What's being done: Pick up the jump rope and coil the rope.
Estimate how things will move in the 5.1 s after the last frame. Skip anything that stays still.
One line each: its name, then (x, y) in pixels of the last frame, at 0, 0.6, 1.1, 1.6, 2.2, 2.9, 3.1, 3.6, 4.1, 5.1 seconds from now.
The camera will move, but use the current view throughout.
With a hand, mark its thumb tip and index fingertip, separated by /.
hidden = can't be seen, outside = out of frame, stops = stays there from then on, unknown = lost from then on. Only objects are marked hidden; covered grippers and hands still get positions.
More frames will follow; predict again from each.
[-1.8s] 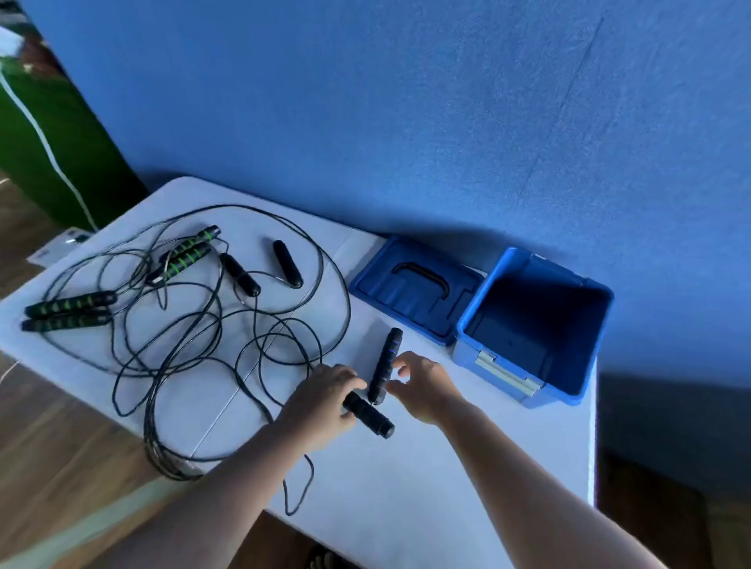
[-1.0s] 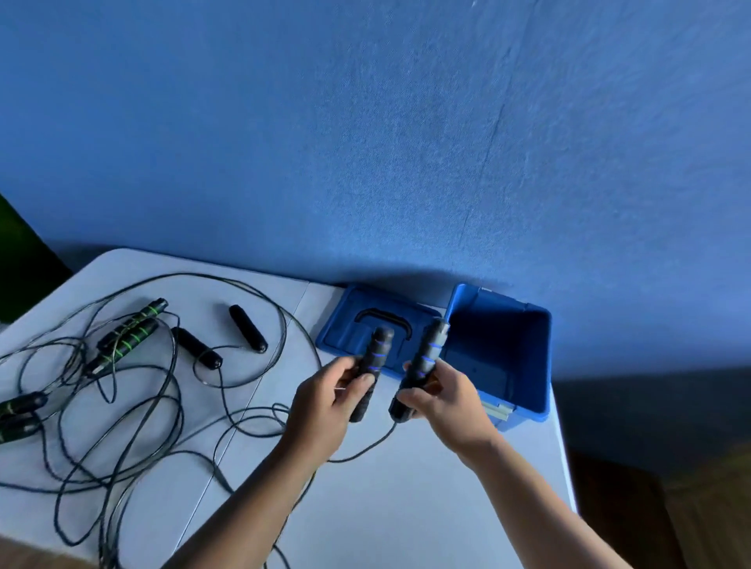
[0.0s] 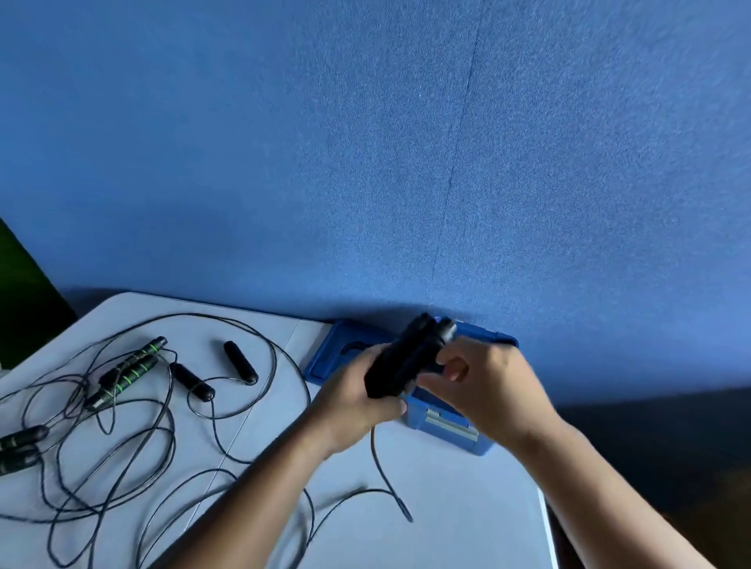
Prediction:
jump rope with black and blue handles: (408, 357) (424, 362) (453, 349) (468, 347) (469, 341) (463, 351) (452, 350) (442, 362) (430, 356) (381, 358)
left hand: (399, 410)/(408, 356) (394, 402)/(390, 380) (361, 383)/(351, 401) (399, 354)/(412, 370) (435, 380)/(412, 435) (418, 367)/(410, 354) (457, 382)/(426, 331) (411, 377)/(425, 332) (411, 353)/(408, 345) (390, 377)/(361, 342)
right hand: (419, 377)/(437, 362) (418, 392)/(405, 332) (457, 373)/(457, 342) (442, 336)/(441, 341) (449, 317)/(450, 318) (461, 321)/(447, 315) (456, 325)/(429, 321) (449, 325)/(419, 329) (434, 329)/(408, 325) (412, 410)/(422, 412)

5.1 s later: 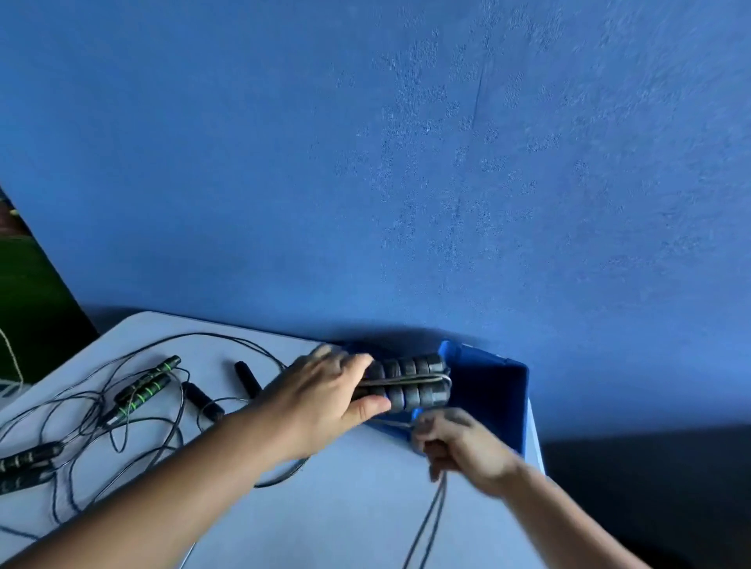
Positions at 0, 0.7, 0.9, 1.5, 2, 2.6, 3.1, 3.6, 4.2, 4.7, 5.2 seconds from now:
jump rope with black and blue handles: (385, 385) (405, 424) (399, 414) (341, 378) (377, 371) (389, 442) (331, 407) (357, 383) (381, 423) (335, 417) (346, 392)
left hand: (393, 405)/(366, 368) (407, 443)/(393, 379) (406, 445)/(381, 384) (323, 388)/(318, 377) (351, 396)/(352, 372) (356, 435)/(361, 415) (310, 408)/(311, 405) (333, 402)/(326, 386) (350, 431)/(350, 422) (309, 417)/(313, 409) (326, 407)/(320, 397)
right hand: (416, 439)/(426, 441) (416, 331)/(428, 343) (386, 323)/(399, 339) (366, 454)/(367, 490) (379, 475)/(411, 513) (377, 367)/(408, 360) (355, 422)/(343, 449) (362, 451)/(381, 493) (364, 375)/(400, 371) (357, 394)/(357, 423) (359, 434)/(356, 480)

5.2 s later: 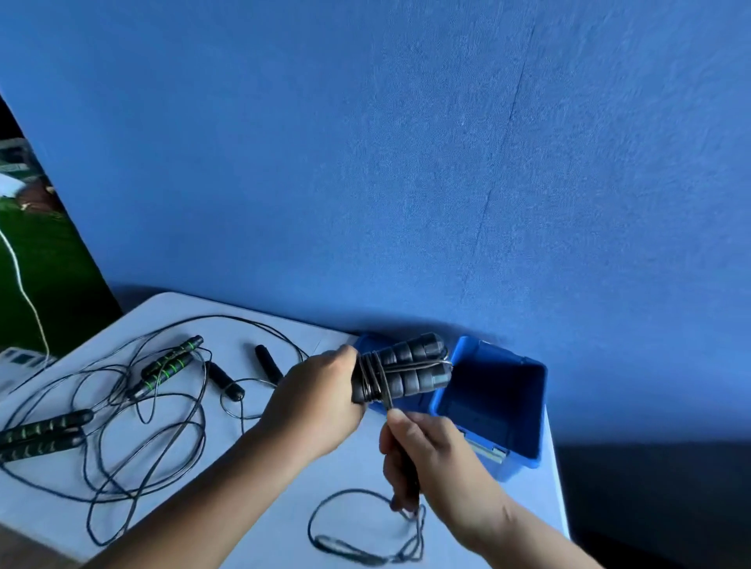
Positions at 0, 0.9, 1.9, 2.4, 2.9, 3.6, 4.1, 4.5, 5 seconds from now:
jump rope with black and blue handles: (379, 374) (366, 404) (376, 387) (359, 425) (335, 386) (349, 377) (350, 385) (359, 402) (299, 339)
left hand: (358, 388)/(353, 379) (336, 400)/(338, 395) (343, 406)/(340, 389) (324, 424)/(328, 414) (308, 398)/(310, 384) (358, 407)/(367, 333) (348, 412)/(361, 337) (358, 428)/(375, 366) (311, 363)/(307, 312)
right hand: (391, 415)/(388, 458) (377, 353)/(406, 352) (375, 458)/(389, 489) (389, 356)/(406, 361) (370, 441)/(399, 442) (366, 439)/(398, 454) (379, 437)/(409, 451) (377, 457)/(394, 456) (406, 467)/(409, 456)

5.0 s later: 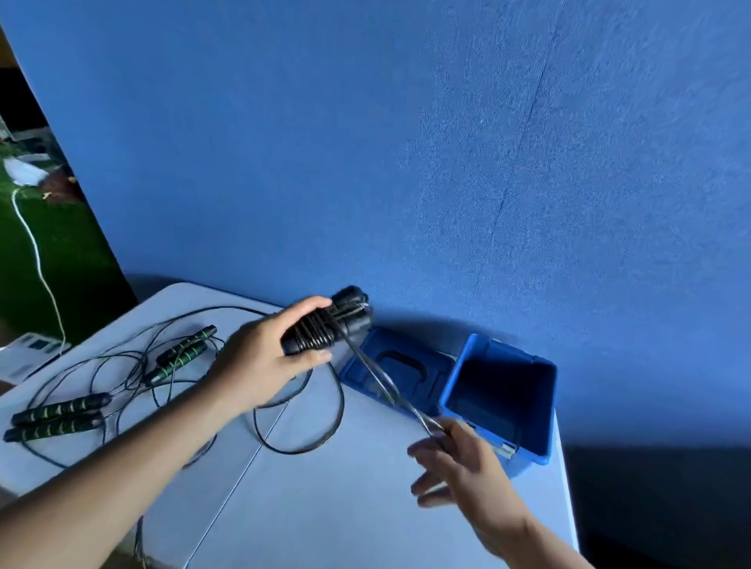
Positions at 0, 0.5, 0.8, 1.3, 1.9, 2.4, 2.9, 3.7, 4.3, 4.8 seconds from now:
jump rope with black and blue handles: (317, 328) (328, 259) (320, 269) (358, 286) (375, 307) (383, 360) (349, 341) (356, 328) (397, 350) (369, 387)
left hand: (328, 352)/(326, 302) (339, 291)/(344, 230) (326, 293)/(335, 239) (360, 314)/(374, 256) (375, 337)/(400, 272) (375, 396)/(385, 341) (353, 366)/(340, 329) (362, 350)/(366, 284) (403, 374)/(413, 338) (365, 416)/(354, 388)
right hand: (419, 457)/(421, 446) (386, 531)/(385, 532) (451, 473)/(447, 451) (384, 387)/(402, 348) (370, 368)/(356, 384) (388, 332)/(397, 340) (379, 331)/(391, 349) (387, 354)/(375, 378) (402, 396)/(426, 392) (396, 339)/(417, 349)

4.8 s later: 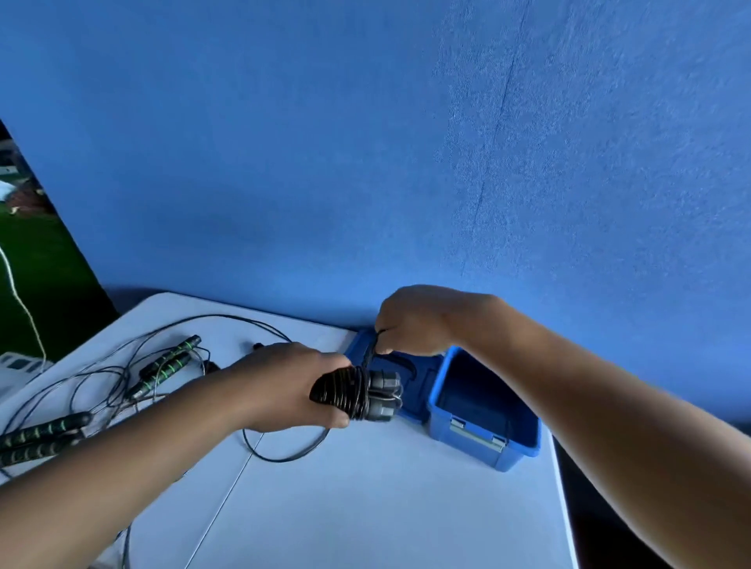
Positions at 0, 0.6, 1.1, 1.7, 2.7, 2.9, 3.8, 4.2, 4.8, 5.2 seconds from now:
jump rope with black and blue handles: (350, 392) (336, 379) (339, 385) (356, 384) (334, 382) (330, 386) (357, 370) (357, 398) (336, 366) (356, 361)
left hand: (347, 421)/(334, 394) (346, 413)/(348, 350) (348, 418)/(357, 359) (355, 426)/(364, 355) (343, 414)/(366, 351) (340, 414)/(367, 350) (359, 400)/(390, 330) (357, 428)/(395, 355) (347, 383)/(370, 348) (369, 386)/(380, 337)
right hand: (376, 341)/(398, 349) (384, 324)/(381, 345) (363, 319)/(369, 337) (401, 366)/(398, 370) (413, 211)/(392, 232) (394, 221)/(369, 244) (394, 400)/(400, 409) (359, 323)/(392, 315) (381, 357)/(393, 384) (394, 357)/(412, 379)

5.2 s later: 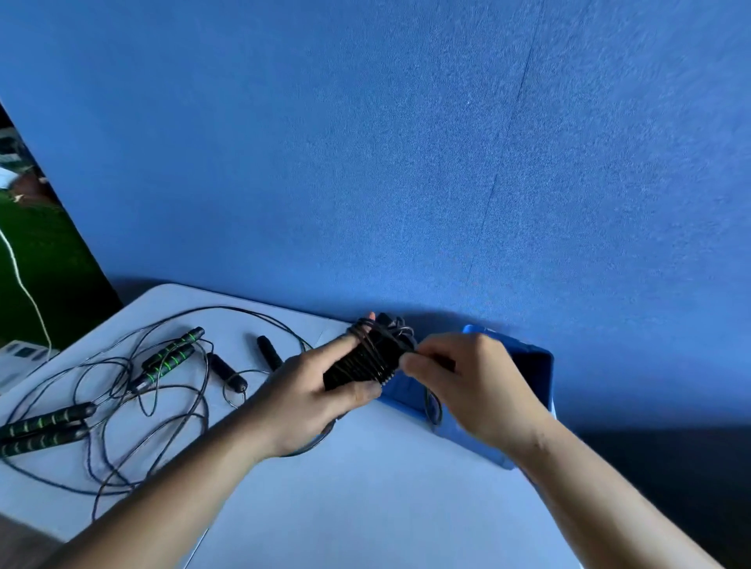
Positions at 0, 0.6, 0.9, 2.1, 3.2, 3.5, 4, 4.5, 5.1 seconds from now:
jump rope with black and blue handles: (365, 359) (363, 367) (374, 383) (364, 391) (368, 389) (353, 383) (356, 390) (351, 392) (358, 413)
left hand: (379, 385)/(391, 335) (381, 398)/(384, 352) (386, 413)/(389, 336) (366, 421)/(377, 354) (387, 424)/(390, 353) (372, 408)/(365, 341) (379, 405)/(365, 333) (368, 425)/(366, 382) (367, 449)/(378, 406)
right hand: (405, 355)/(424, 378) (414, 318)/(400, 333) (415, 314)/(399, 321) (402, 349)/(388, 353) (392, 343)/(408, 331) (380, 366)/(381, 375) (365, 398)/(372, 399) (390, 392)/(377, 384) (387, 392)/(382, 391)

